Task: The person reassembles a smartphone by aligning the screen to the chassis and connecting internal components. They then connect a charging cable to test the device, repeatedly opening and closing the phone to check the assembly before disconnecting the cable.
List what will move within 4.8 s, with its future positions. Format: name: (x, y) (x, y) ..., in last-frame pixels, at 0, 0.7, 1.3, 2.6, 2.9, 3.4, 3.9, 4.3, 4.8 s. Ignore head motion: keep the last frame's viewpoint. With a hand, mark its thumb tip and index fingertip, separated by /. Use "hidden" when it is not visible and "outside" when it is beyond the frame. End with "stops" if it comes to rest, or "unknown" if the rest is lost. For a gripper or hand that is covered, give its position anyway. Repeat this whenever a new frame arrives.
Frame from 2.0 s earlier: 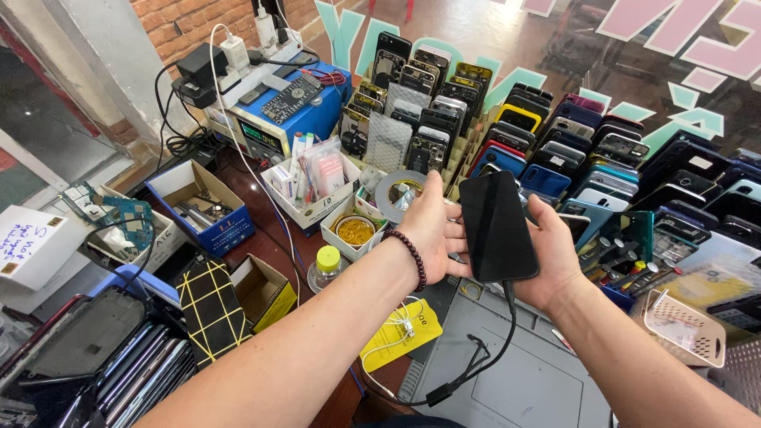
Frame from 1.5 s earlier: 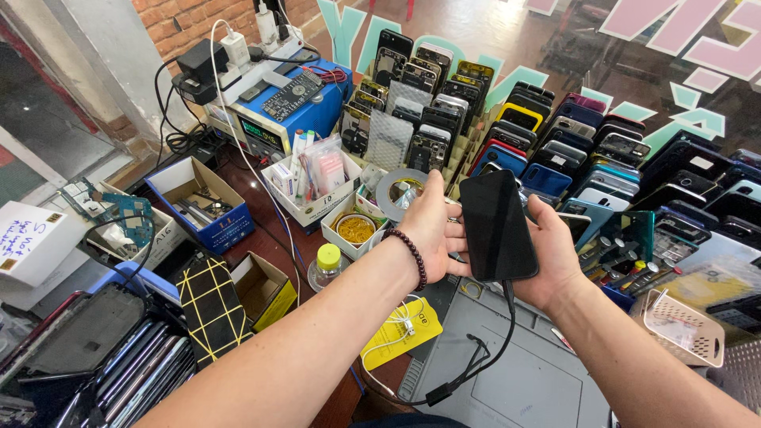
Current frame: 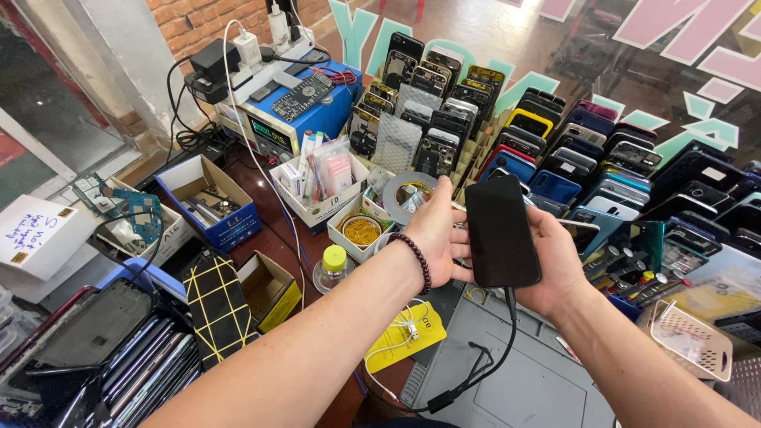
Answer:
dark blue smartphone chassis: (502, 232) (534, 237) (504, 201) (510, 175) (607, 246) outside outside outside outside
black smartphone screen panel: (502, 231) (532, 235) (501, 199) hidden hidden outside hidden hidden hidden
black multi-head charging cable: (476, 378) (476, 378) (493, 334) (498, 308) (562, 338) (562, 338) hidden hidden hidden
left hand: (445, 177)/(478, 216) (545, 225)/(531, 229) (518, 181)/(512, 195) (475, 127)/(530, 162) (589, 193)/(632, 246) outside outside outside outside
right hand: (525, 206)/(487, 209) (556, 212)/(525, 212) (549, 238)/(536, 237) (556, 257)/(562, 241) (628, 271)/(626, 255) outside outside outside outside

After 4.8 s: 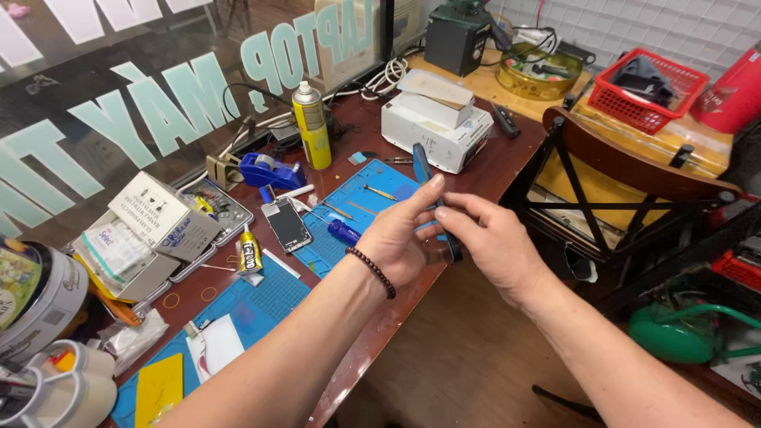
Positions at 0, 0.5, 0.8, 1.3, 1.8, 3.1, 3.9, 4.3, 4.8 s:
dark blue smartphone chassis: (435, 202) (452, 107) (474, 69) (459, 44) (450, 37) (442, 69) (443, 79) stops
black smartphone screen panel: hidden (429, 127) (441, 100) (433, 76) (429, 71) (392, 108) (400, 107) stops
left hand: (434, 181)/(442, 198) (438, 113)/(440, 124) (448, 91)/(444, 101) (441, 65)/(438, 77) (440, 68)/(424, 73) (382, 102)/(391, 108) (405, 111)/(399, 110) (410, 110)/(403, 105) (408, 109)/(404, 104)
right hand: (444, 209)/(432, 199) (442, 135)/(426, 136) (456, 105)/(438, 107) (447, 78)/(430, 74) (446, 71)/(428, 67) (434, 96)/(418, 100) (432, 98)/(418, 94) (426, 103)/(405, 97) (429, 103)/(410, 99)

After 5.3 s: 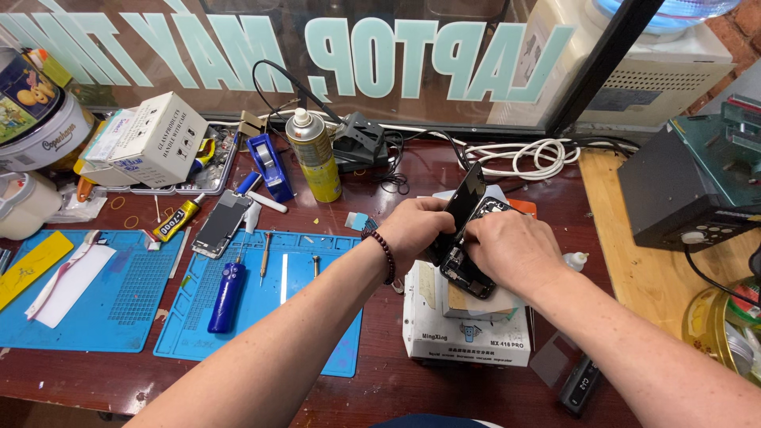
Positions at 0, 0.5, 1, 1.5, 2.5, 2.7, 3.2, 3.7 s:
black smartphone screen panel: (458, 213) (457, 211) (455, 211) (434, 193) (357, 225) (366, 226) (365, 223) (357, 233)
left hand: (451, 227)/(466, 215) (451, 225)/(464, 213) (446, 222)/(461, 213) (418, 201)/(435, 190) (356, 233)/(358, 228) (368, 233)/(366, 237) (358, 223)/(352, 229) (322, 214)/(323, 212)
right hand: (473, 243)/(471, 243) (473, 245)/(481, 247) (472, 243)/(483, 244) (501, 193)/(496, 191) (385, 215)/(386, 211) (386, 215)/(384, 216) (386, 210)/(386, 216) (343, 200)/(349, 206)

